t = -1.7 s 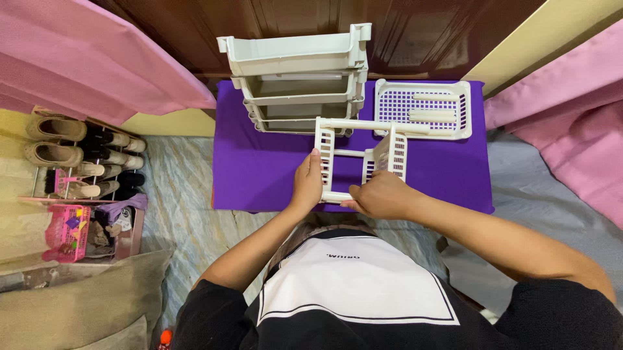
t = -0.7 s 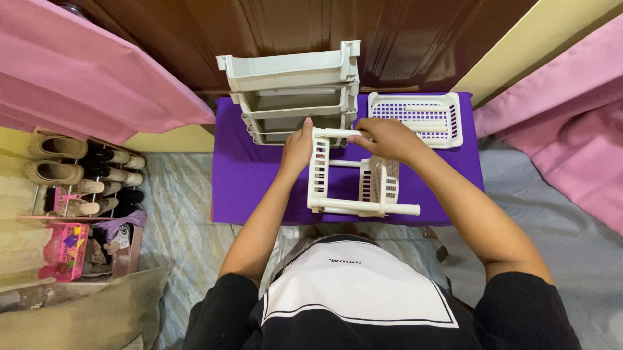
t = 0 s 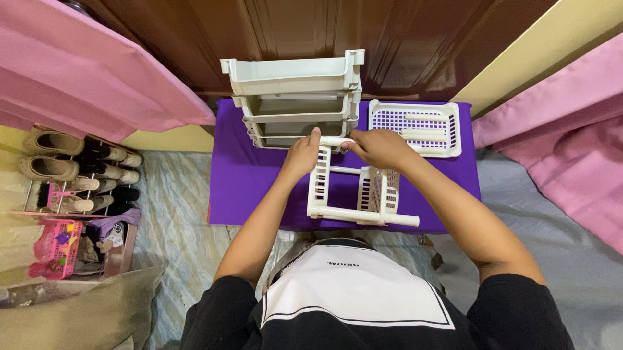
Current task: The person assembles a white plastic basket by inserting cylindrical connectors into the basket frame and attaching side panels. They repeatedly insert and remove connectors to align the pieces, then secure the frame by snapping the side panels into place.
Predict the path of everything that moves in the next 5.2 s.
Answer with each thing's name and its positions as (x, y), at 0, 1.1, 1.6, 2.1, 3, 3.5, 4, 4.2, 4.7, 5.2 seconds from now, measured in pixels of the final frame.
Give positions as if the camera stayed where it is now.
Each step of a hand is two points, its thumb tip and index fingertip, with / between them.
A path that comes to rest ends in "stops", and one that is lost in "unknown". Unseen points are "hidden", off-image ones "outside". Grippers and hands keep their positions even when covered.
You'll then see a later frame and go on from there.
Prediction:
white two-tier plastic basket rack: (352, 182) (358, 185) (359, 186) (359, 185) (361, 185) (371, 187) (386, 187) (389, 188) (375, 184) (348, 185)
left hand: (316, 128)/(318, 144) (323, 133)/(322, 149) (324, 133)/(324, 152) (326, 135)/(324, 154) (315, 168)/(313, 176) (321, 189)/(318, 184) (330, 189)/(324, 185) (339, 193)/(329, 186) (311, 172)/(304, 171) (294, 171)/(286, 169)
right hand: (344, 145)/(356, 145) (339, 148)/(354, 147) (372, 142)/(379, 146) (383, 139)/(395, 156) (396, 136)/(404, 150) (404, 150)/(413, 130) (396, 177)/(423, 150) (408, 175)/(437, 145) (431, 173)/(435, 156) (402, 175)/(403, 164)

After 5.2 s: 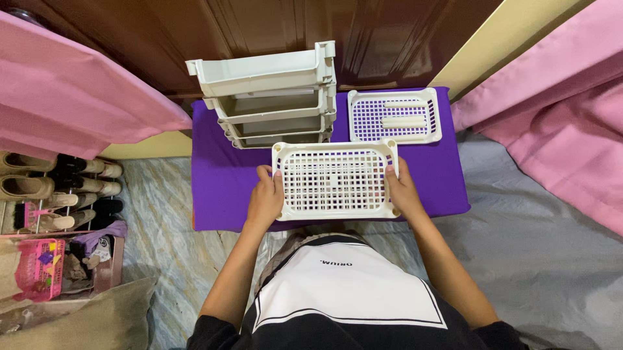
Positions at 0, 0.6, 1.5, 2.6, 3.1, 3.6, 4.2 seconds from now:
bunch of white plastic connector tubes: (404, 117) (404, 117) (404, 117) (413, 112) (407, 117) (439, 112) (399, 170)
left hand: (278, 173)/(270, 172) (279, 173)/(276, 176) (282, 174)/(280, 181) (278, 181)/(279, 185) (279, 180)/(280, 186) (287, 180)/(282, 183) (282, 177)/(278, 165)
right hand: (389, 167)/(389, 156) (388, 167)/(387, 159) (401, 150)/(407, 146) (407, 142)/(403, 116) (406, 135)/(403, 126) (414, 128)/(415, 121) (379, 169)/(367, 159)

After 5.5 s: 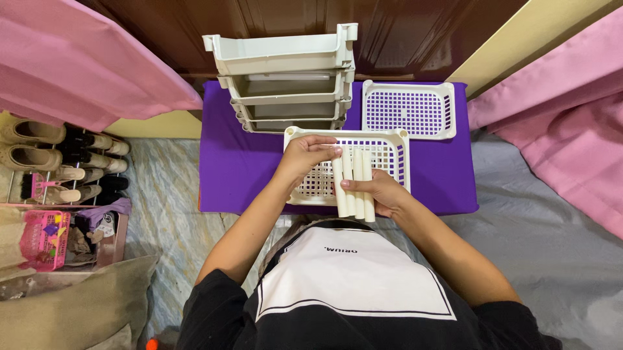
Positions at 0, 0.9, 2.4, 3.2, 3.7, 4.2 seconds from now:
bunch of white plastic connector tubes: (353, 183) (352, 184) (338, 174) stops
white plastic connector tube: (368, 186) (367, 187) (361, 157) (397, 137) (435, 117) (418, 114)
left hand: (336, 152)/(335, 142) (339, 158)/(338, 151) (334, 151)/(324, 145) (332, 152)/(320, 141) stops
right hand: (344, 184)/(341, 176) (344, 186)/(342, 179) (351, 161)/(366, 165) (397, 141)/(401, 135) (419, 133)/(416, 132) (408, 133)/(413, 125)

